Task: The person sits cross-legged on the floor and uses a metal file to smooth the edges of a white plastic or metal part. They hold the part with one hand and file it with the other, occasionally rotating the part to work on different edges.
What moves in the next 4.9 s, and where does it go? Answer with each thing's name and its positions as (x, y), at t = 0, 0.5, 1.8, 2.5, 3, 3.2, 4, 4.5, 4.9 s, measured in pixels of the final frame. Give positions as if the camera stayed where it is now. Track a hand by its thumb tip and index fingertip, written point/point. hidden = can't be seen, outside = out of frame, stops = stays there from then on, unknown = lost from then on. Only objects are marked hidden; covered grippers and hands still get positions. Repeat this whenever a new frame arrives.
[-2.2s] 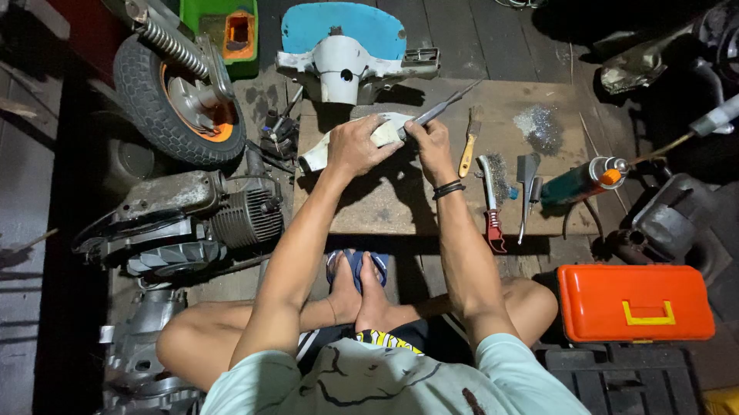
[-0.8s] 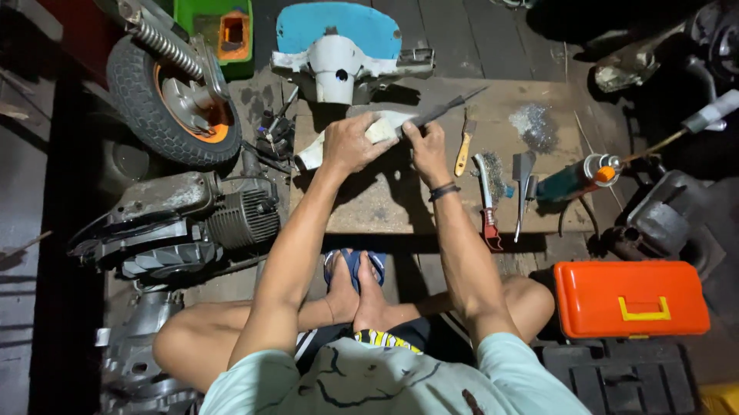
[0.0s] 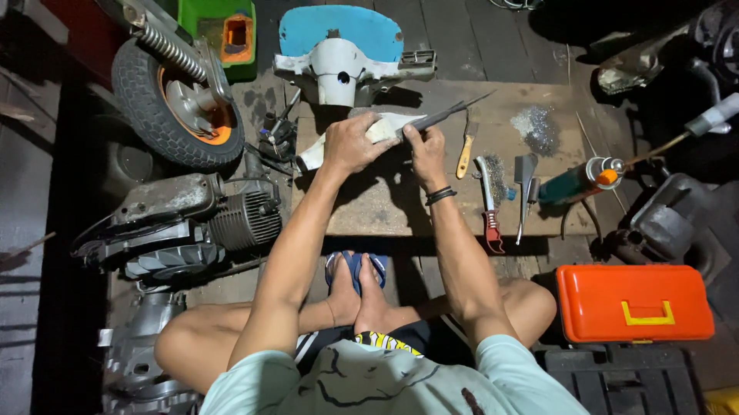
long metal file: (443, 114) (441, 114) (440, 110) (436, 96) (424, 91) (429, 83) (419, 86) stops
right hand: (407, 126)/(410, 133) (406, 125)/(410, 135) (404, 122)/(409, 134) (396, 118)/(402, 128) (395, 124)/(401, 130) (395, 119)/(400, 125) (393, 123)/(395, 126) (399, 121)/(402, 122) (394, 118)/(399, 118)

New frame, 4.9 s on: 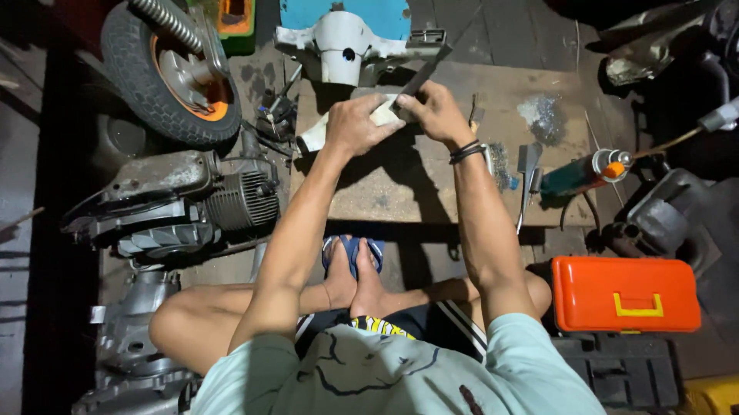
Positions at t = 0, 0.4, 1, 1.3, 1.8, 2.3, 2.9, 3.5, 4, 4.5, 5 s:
white handlebar cover: (374, 114) (375, 116) (379, 126) (392, 122) (380, 134) (370, 140) (367, 125) stops
long metal file: (432, 66) (439, 73) (500, 124) (527, 131) (522, 136) (453, 105) (450, 94) (444, 95) (445, 92) (449, 90) (441, 82)
left hand: (400, 126)/(389, 100) (401, 127)/(389, 103) (396, 146)/(378, 123) (393, 152)/(377, 123) (397, 157)/(385, 123) (385, 161)/(377, 123) (392, 148)/(378, 109) (390, 144)/(371, 112) (393, 144)/(375, 112) stops
right hand: (398, 98)/(404, 99) (405, 98)/(405, 103) (452, 108)/(452, 112) (490, 110)/(493, 104) (472, 116)/(465, 110) (409, 119)/(406, 122) (409, 109)/(408, 114) (401, 116)/(399, 123) (402, 116)/(408, 131) (399, 110)/(401, 119) (396, 109)/(399, 112)

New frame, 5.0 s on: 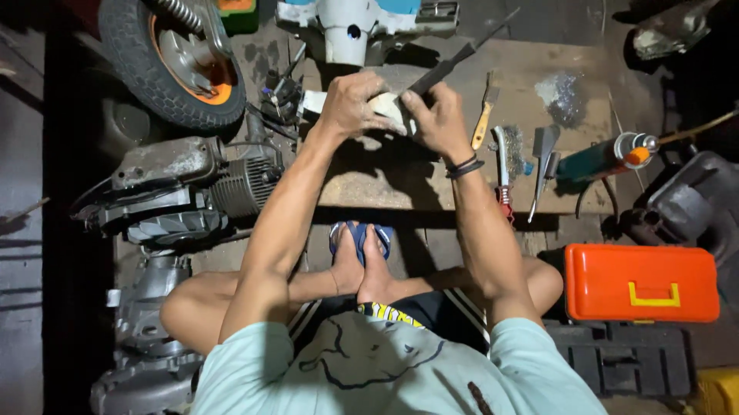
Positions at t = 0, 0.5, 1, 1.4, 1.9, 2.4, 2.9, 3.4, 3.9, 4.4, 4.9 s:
white handlebar cover: (373, 108) (375, 109) (373, 108) (374, 110) (376, 111) (376, 113) (378, 122) (376, 120) (377, 118) stops
long metal file: (454, 62) (452, 60) (443, 60) (445, 58) (442, 72) (438, 77) (484, 98) (466, 74) (460, 66) (459, 62) (456, 61)
right hand: (404, 92)/(409, 96) (403, 93)/(406, 100) (398, 99)/(401, 102) (401, 94)/(407, 101) (401, 109)/(409, 112) (400, 117)/(405, 116) (427, 104)/(430, 93) (419, 94)/(419, 102) (420, 87)/(421, 100) (415, 83)/(415, 98) (413, 87)/(415, 98)

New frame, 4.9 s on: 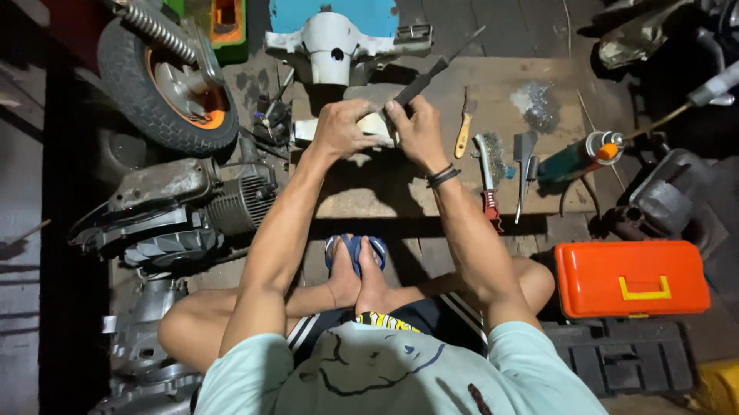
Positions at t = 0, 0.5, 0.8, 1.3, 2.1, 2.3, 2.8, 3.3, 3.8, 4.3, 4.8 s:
long metal file: (430, 75) (426, 76) (424, 77) (427, 77) (428, 78) (427, 77) (418, 74) (412, 77) (413, 71) (422, 66) (423, 73)
right hand: (393, 101)/(395, 111) (388, 108)/(393, 112) (387, 111)/(395, 115) (387, 107)/(392, 111) (391, 109)/(397, 114) (391, 104)/(395, 111) (388, 104)/(393, 111) (382, 115)/(386, 121) (381, 114)/(387, 119) (389, 99)/(394, 106) (388, 106)/(395, 115)

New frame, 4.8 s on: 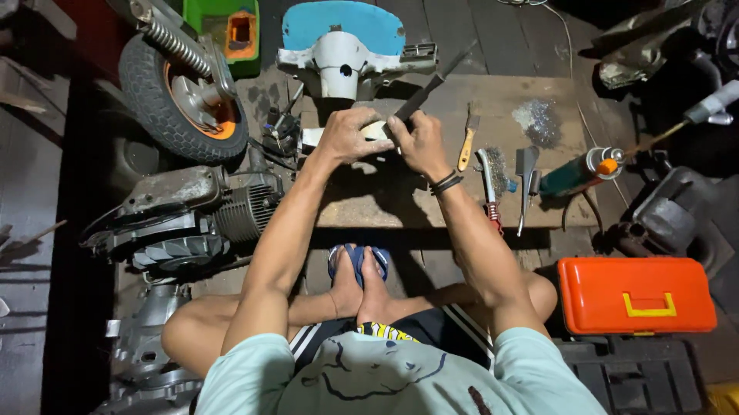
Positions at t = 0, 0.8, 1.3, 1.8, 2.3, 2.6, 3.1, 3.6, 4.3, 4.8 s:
right hand: (394, 118)/(400, 126) (394, 116)/(398, 124) (399, 109)/(404, 118) (399, 104)/(403, 114) (396, 107)/(401, 115) (408, 106)/(410, 114) (407, 105)/(410, 114) (406, 110)/(411, 116) (403, 117)/(405, 120) (402, 118)/(406, 124)

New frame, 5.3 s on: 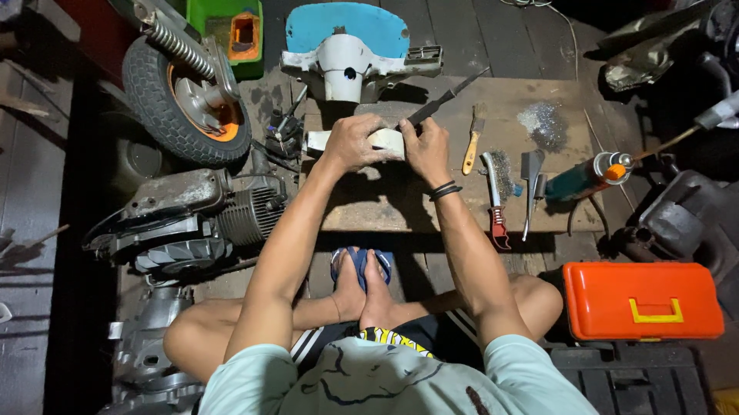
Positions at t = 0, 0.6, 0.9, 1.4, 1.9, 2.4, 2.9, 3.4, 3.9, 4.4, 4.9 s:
long metal file: (441, 100) (440, 101) (440, 101) (451, 106) (449, 122) (439, 126) (436, 119) (432, 122) (440, 129) (451, 114) (455, 101)
left hand: (404, 156)/(385, 133) (399, 156)/(380, 135) (400, 155)/(380, 135) (405, 146)/(386, 128) stops

